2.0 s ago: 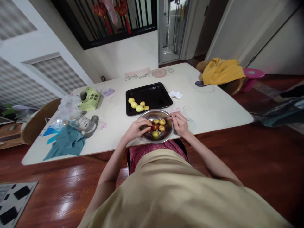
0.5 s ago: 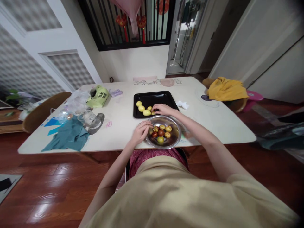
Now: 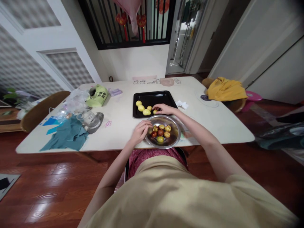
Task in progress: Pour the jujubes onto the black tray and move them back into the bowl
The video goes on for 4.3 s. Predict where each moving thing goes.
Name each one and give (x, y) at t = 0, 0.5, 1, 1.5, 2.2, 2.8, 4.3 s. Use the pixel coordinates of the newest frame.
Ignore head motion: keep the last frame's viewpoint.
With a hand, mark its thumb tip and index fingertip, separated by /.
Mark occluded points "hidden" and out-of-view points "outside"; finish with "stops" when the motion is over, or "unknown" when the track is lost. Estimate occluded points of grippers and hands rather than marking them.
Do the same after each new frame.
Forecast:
small yellow jujube: (155, 111) (159, 109) (154, 137) stops
small yellow jujube: (149, 108) (149, 108) (149, 108) (149, 108) (149, 108) (152, 108) (167, 139)
right hand: (155, 114)/(153, 111) (158, 112)/(156, 109) (155, 140)/(151, 139) (156, 138)/(151, 139) (154, 110)/(149, 107) (153, 111)/(150, 108) (168, 141)/(164, 140)

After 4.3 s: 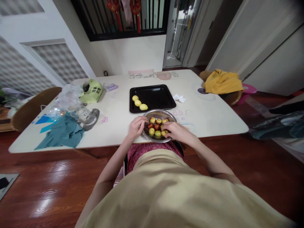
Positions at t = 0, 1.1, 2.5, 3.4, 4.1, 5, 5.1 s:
large yellow-green jujube: (143, 107) (143, 107) (141, 105) (156, 120) stops
large yellow-green jujube: (138, 103) (138, 103) (138, 103) (138, 103) (138, 103) (147, 107) (154, 112)
left hand: (144, 122)/(148, 124) (140, 112)/(143, 109) (144, 107)/(143, 102) (159, 125)/(160, 117) (139, 106)/(141, 101) (149, 112)/(148, 103) (155, 117)/(156, 109)
right hand: (165, 135)/(162, 134) (174, 119)/(167, 118) stops

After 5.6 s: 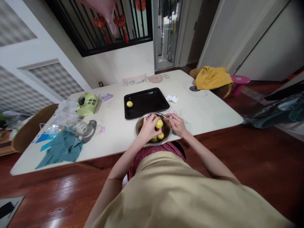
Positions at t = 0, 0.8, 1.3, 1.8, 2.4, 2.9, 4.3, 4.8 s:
large yellow-green jujube: (130, 104) (130, 104) (130, 104) (130, 105) (148, 125) (152, 131) stops
left hand: (159, 128)/(161, 121) (156, 123)/(154, 115) (131, 107)/(132, 100) (131, 108)/(132, 103) (150, 127)/(148, 121) (153, 134)/(154, 128) (138, 126)/(139, 122) (137, 126)/(140, 122)

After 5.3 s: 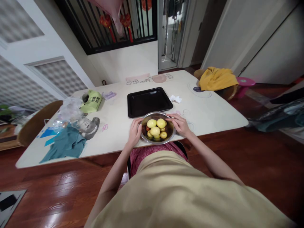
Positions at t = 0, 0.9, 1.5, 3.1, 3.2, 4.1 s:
stainless steel bowl: (157, 128) (158, 128) (153, 101) hidden hidden hidden
large yellow-green jujube: (152, 124) (152, 124) (147, 99) (133, 106) stops
large yellow-green jujube: (161, 124) (161, 124) (156, 97) (141, 104) stops
large yellow-green jujube: (155, 131) (155, 131) (150, 104) (134, 113) stops
small yellow jujube: (150, 134) (150, 134) (146, 108) hidden hidden (141, 112)
small yellow jujube: (163, 135) (163, 135) (158, 107) hidden hidden (155, 109)
red-brown jujube: (148, 129) (148, 129) (145, 105) hidden hidden (136, 102)
small green jujube: (157, 137) (157, 137) (152, 109) hidden hidden (147, 111)
mottled yellow-brown jujube: (162, 130) (162, 130) (157, 103) hidden hidden (148, 107)
left hand: (141, 125)/(144, 121) (141, 125)/(144, 120) (140, 126)/(139, 116) (145, 124)/(143, 117) stops
right hand: (172, 121)/(165, 121) (169, 129)/(169, 128) (162, 102)/(163, 103) unknown

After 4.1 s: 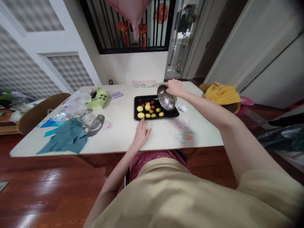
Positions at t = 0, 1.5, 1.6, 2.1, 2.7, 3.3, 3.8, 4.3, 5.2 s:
small yellow jujube: (161, 114) (160, 114) (160, 114) (159, 112) (163, 132) stops
red-brown jujube: (143, 106) (143, 106) (143, 106) (143, 106) (143, 106) (143, 106) (143, 106) (141, 105) (152, 123)
left hand: (150, 128)/(148, 121) (145, 136)/(153, 126) (145, 136)/(153, 127) (145, 135)/(153, 126) (146, 134)/(153, 126) (145, 133)/(152, 127) (139, 108)/(142, 105) (141, 107)/(143, 105) (153, 126)/(154, 122)

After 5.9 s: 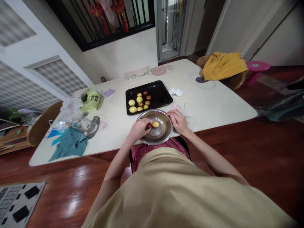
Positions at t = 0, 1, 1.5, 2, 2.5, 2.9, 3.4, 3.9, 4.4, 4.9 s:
red-brown jujube: (149, 98) (149, 98) (149, 97) (155, 99) (161, 123) (161, 126) (161, 126) (156, 132) stops
left hand: (149, 129)/(151, 126) (139, 124)/(145, 121) (138, 124)/(145, 121) (138, 124)/(145, 121) (138, 124)/(145, 121) (138, 124)/(145, 121) (138, 124)/(145, 121) (137, 123)/(143, 121) (134, 103)/(136, 100) (139, 96)/(142, 97)
right hand: (171, 115)/(164, 116) (163, 104)/(159, 104) (151, 100)/(146, 98) (155, 102)/(151, 98) (162, 126)/(158, 122) (163, 129)/(159, 126) (163, 128)/(159, 126) (165, 119)/(162, 119) (171, 114)/(166, 114) (171, 114)/(166, 114)

